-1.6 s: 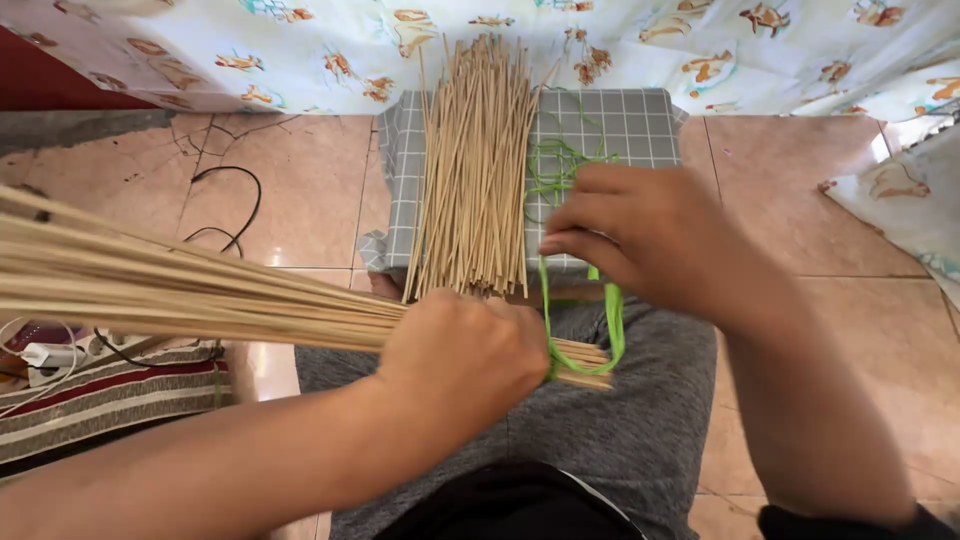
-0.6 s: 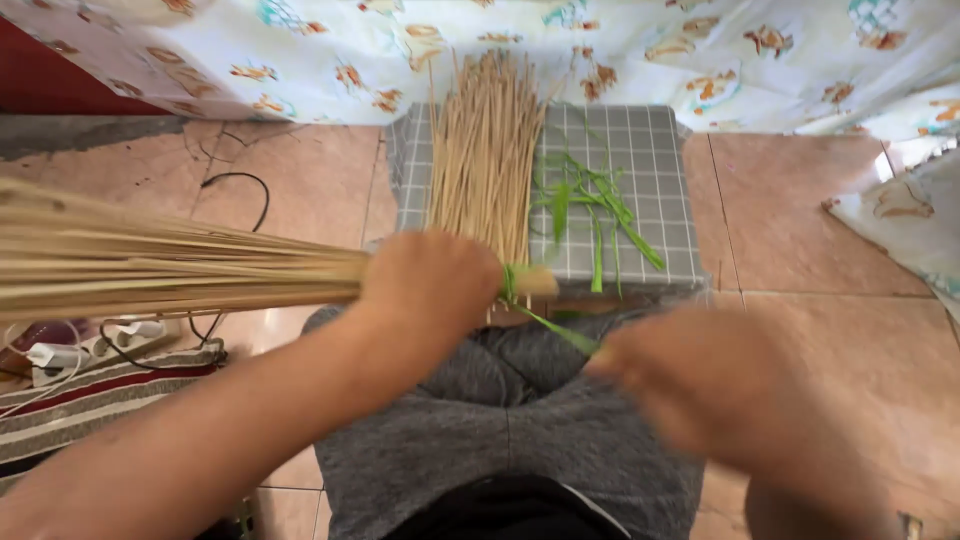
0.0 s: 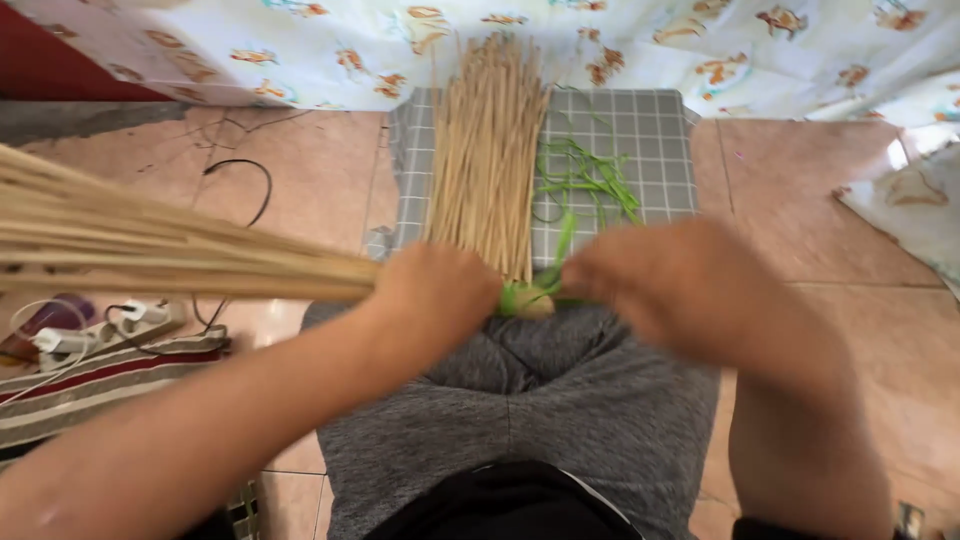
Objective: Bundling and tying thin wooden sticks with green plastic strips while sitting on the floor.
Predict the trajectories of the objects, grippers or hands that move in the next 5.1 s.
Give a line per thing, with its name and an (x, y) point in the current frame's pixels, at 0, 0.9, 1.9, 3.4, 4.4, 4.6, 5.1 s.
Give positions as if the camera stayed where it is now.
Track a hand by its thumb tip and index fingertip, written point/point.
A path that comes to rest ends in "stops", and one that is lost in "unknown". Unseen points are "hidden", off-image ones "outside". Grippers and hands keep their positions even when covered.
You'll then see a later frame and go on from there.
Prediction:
bundle of thin wooden sticks: (202, 258) (223, 324) (448, 450) (488, 349) stops
green plastic strip: (514, 297) (469, 236) (536, 308) (553, 226) (553, 234) (551, 245) (542, 237)
left hand: (464, 295)/(453, 297) (423, 235)/(411, 235) (548, 322)/(536, 303) (552, 235)/(552, 226) (556, 240)/(540, 249) (547, 238)/(543, 256) (540, 225)/(544, 241)
right hand: (581, 278)/(583, 292) (517, 347)/(501, 345) (561, 339)/(565, 354) (554, 237)/(554, 225) (568, 211)/(584, 186) (586, 226)/(602, 186) (554, 235)/(548, 234)

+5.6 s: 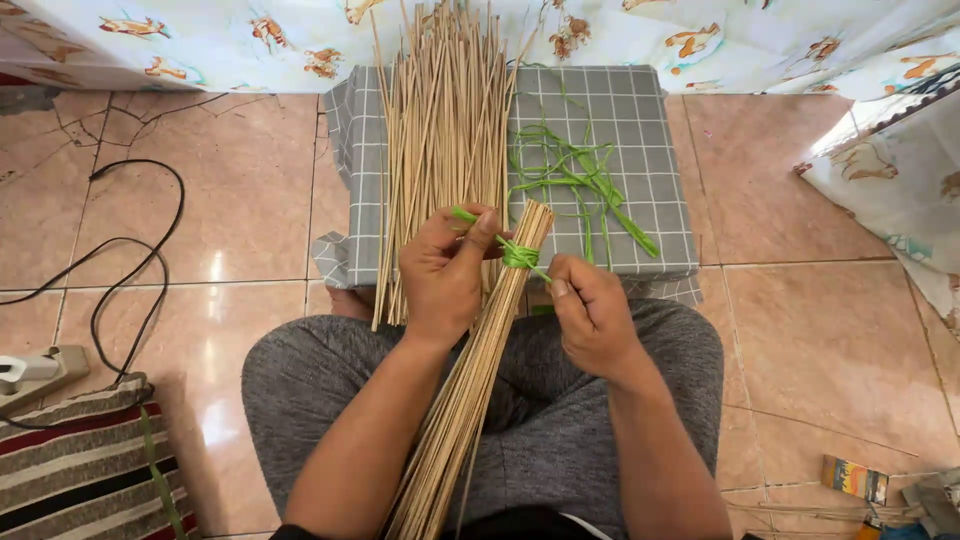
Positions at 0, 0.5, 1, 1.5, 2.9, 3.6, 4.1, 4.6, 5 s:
bundle of thin wooden sticks: (470, 382) (464, 377) (617, 174) (683, 128) (664, 133) stops
green plastic strip: (519, 255) (519, 240) hidden hidden hidden (713, 247) (710, 254) stops
left hand: (489, 212)/(497, 215) (476, 202)/(484, 218) (324, 229)/(315, 209) (328, 225)/(328, 211) (421, 176)/(393, 183) (417, 178)/(409, 184) (403, 176)/(394, 178) (404, 170)/(391, 166) (419, 181)/(389, 170)
right hand: (559, 270)/(558, 305) (489, 287)/(477, 282) (723, 256)/(743, 231) (674, 225)/(693, 229) (655, 209)/(681, 202) (644, 209)/(661, 202) (643, 213)/(660, 204) stops

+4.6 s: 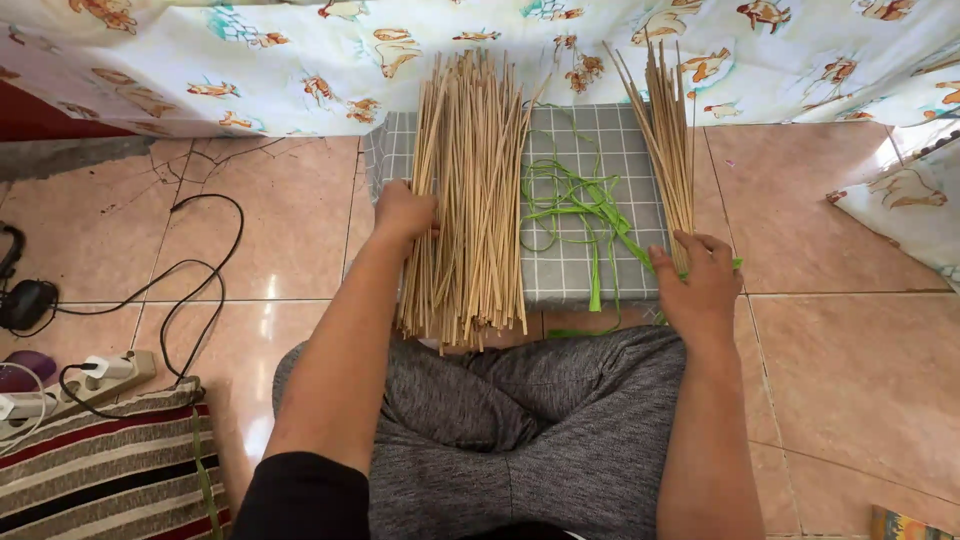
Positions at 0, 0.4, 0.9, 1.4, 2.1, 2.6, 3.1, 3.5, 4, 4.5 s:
bundle of thin wooden sticks: (423, 202) (432, 201) (430, 201) (428, 199) (419, 208) (427, 203) (412, 181) (438, 173) (686, 135) (678, 149)
left hand: (432, 201)/(421, 198) (444, 210)/(419, 201) (431, 201)/(417, 196) (436, 199)/(418, 186) (434, 197)/(425, 193) (436, 183)/(437, 181) (439, 192)/(437, 194) (468, 211)/(463, 213) (569, 295)/(554, 299) (573, 270)/(575, 257)
right hand: (657, 238)/(675, 230) (653, 243)/(672, 234) (651, 244)/(671, 234) (649, 247)/(671, 237) (649, 247)/(671, 237) (647, 251)/(670, 240) (647, 252)/(671, 240) (666, 237)/(697, 218) (524, 227)/(520, 192) (541, 275)/(624, 64)

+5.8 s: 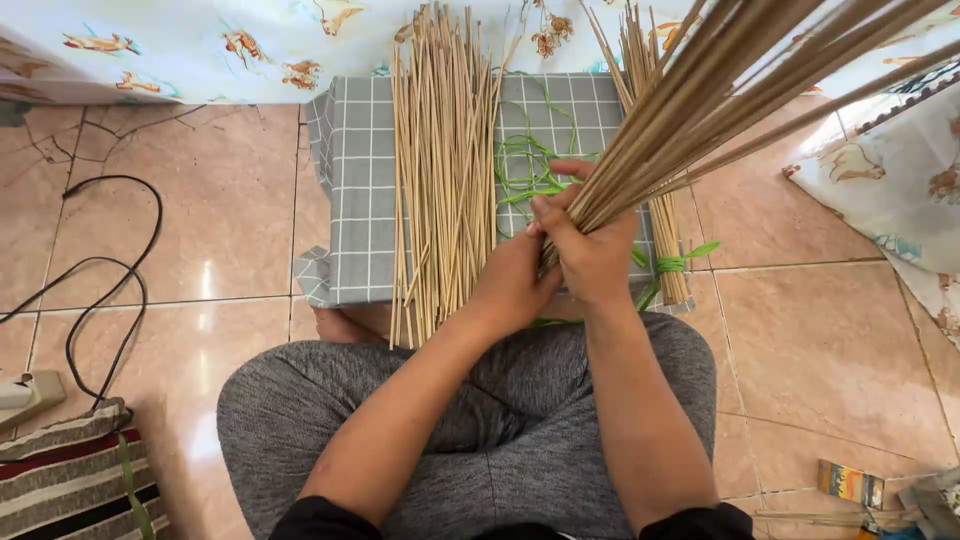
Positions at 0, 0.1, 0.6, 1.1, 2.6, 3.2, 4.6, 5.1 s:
bundle of thin wooden sticks: (675, 127) (672, 131) (686, 143) (802, 194) (671, 106) (679, 113) (685, 121) (621, 139)
left hand: (556, 272)/(550, 246) (553, 267)/(553, 244) (566, 291)/(550, 227) (536, 319)/(534, 303) (529, 244)/(532, 230) (519, 244)/(525, 231) (541, 270)/(527, 191) (545, 295)/(536, 290)
right hand: (533, 198)/(555, 168) (534, 197)/(549, 173) (575, 176)/(570, 159) (803, 135)/(830, 111) (528, 177)/(537, 162) (531, 186)/(537, 180) (554, 184)/(544, 168) (540, 194)/(536, 173)

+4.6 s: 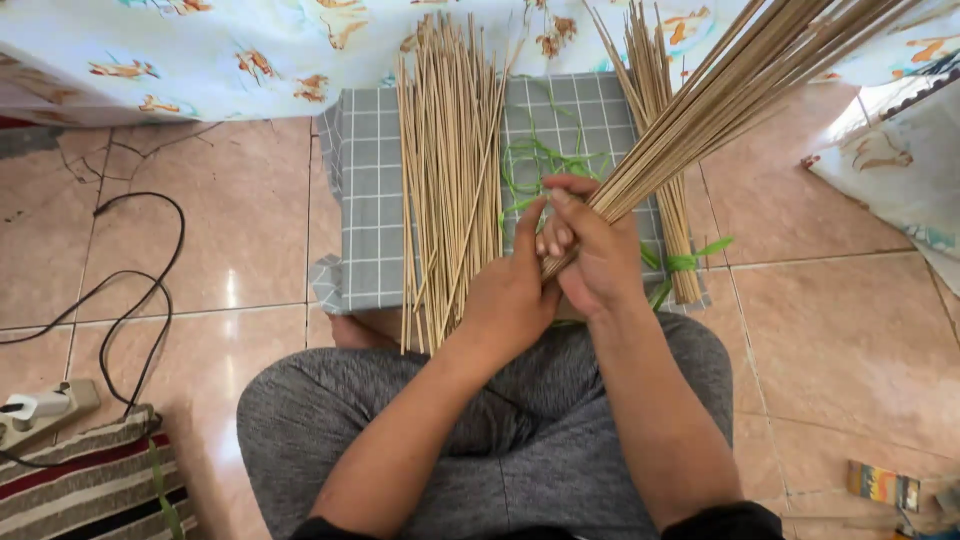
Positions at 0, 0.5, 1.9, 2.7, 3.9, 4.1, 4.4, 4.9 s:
bundle of thin wooden sticks: (690, 127) (626, 147) (598, 170) (591, 175) (524, 176) (509, 177) (511, 178) (588, 169)
small handful of wooden sticks: hidden (402, 211) (395, 227) (397, 224) (479, 186) (475, 188) hidden hidden
left hand: (550, 281)/(533, 202) (555, 306)/(546, 300) (392, 226)/(392, 215) (394, 204)/(404, 184) (471, 234)/(484, 226) (469, 244)/(483, 223) (472, 253)/(486, 215) (574, 317)/(514, 208)
right hand: (560, 195)/(549, 179) (546, 205)/(542, 184) (548, 212)/(535, 193) (543, 212)/(531, 196) (485, 233)/(476, 258) (479, 241)/(479, 269) (475, 250)/(490, 271) (542, 217)/(536, 220)

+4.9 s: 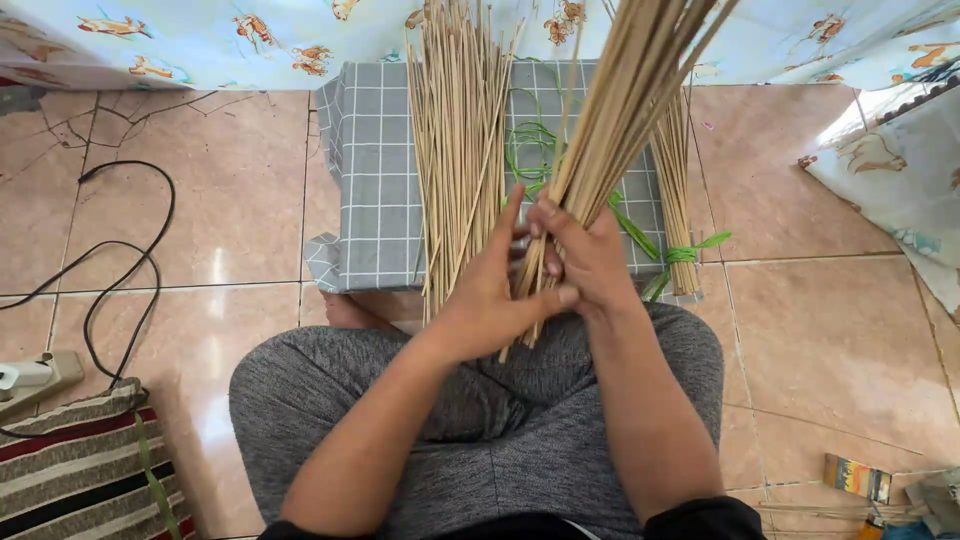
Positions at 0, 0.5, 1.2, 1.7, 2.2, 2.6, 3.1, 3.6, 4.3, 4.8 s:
bundle of thin wooden sticks: (600, 150) (659, 138) (705, 153) (694, 141) (703, 154) (738, 161) (675, 135) (663, 126) (685, 115) (686, 121)
single thin wooden stick: (489, 165) (489, 165) (489, 165) (489, 165) (489, 165) (489, 165) (489, 165) (489, 165) (490, 164) (511, 157)
left hand: (579, 300)/(522, 188) (543, 290)/(535, 225) (533, 282)/(537, 251) (568, 295)/(554, 256) (559, 291)/(549, 257) (511, 231)/(446, 148) (480, 207)/(466, 170) (457, 214)/(444, 208) (457, 240)/(460, 228) (489, 236)/(494, 218)
right hand: (549, 198)/(543, 202) (560, 193)/(562, 196) (552, 217)/(578, 182) (578, 190)/(586, 176) (584, 200)/(588, 175) (612, 160)/(627, 154) (552, 179)/(561, 175) (558, 188)/(556, 176) (560, 189)/(561, 179) (566, 178)/(565, 167)

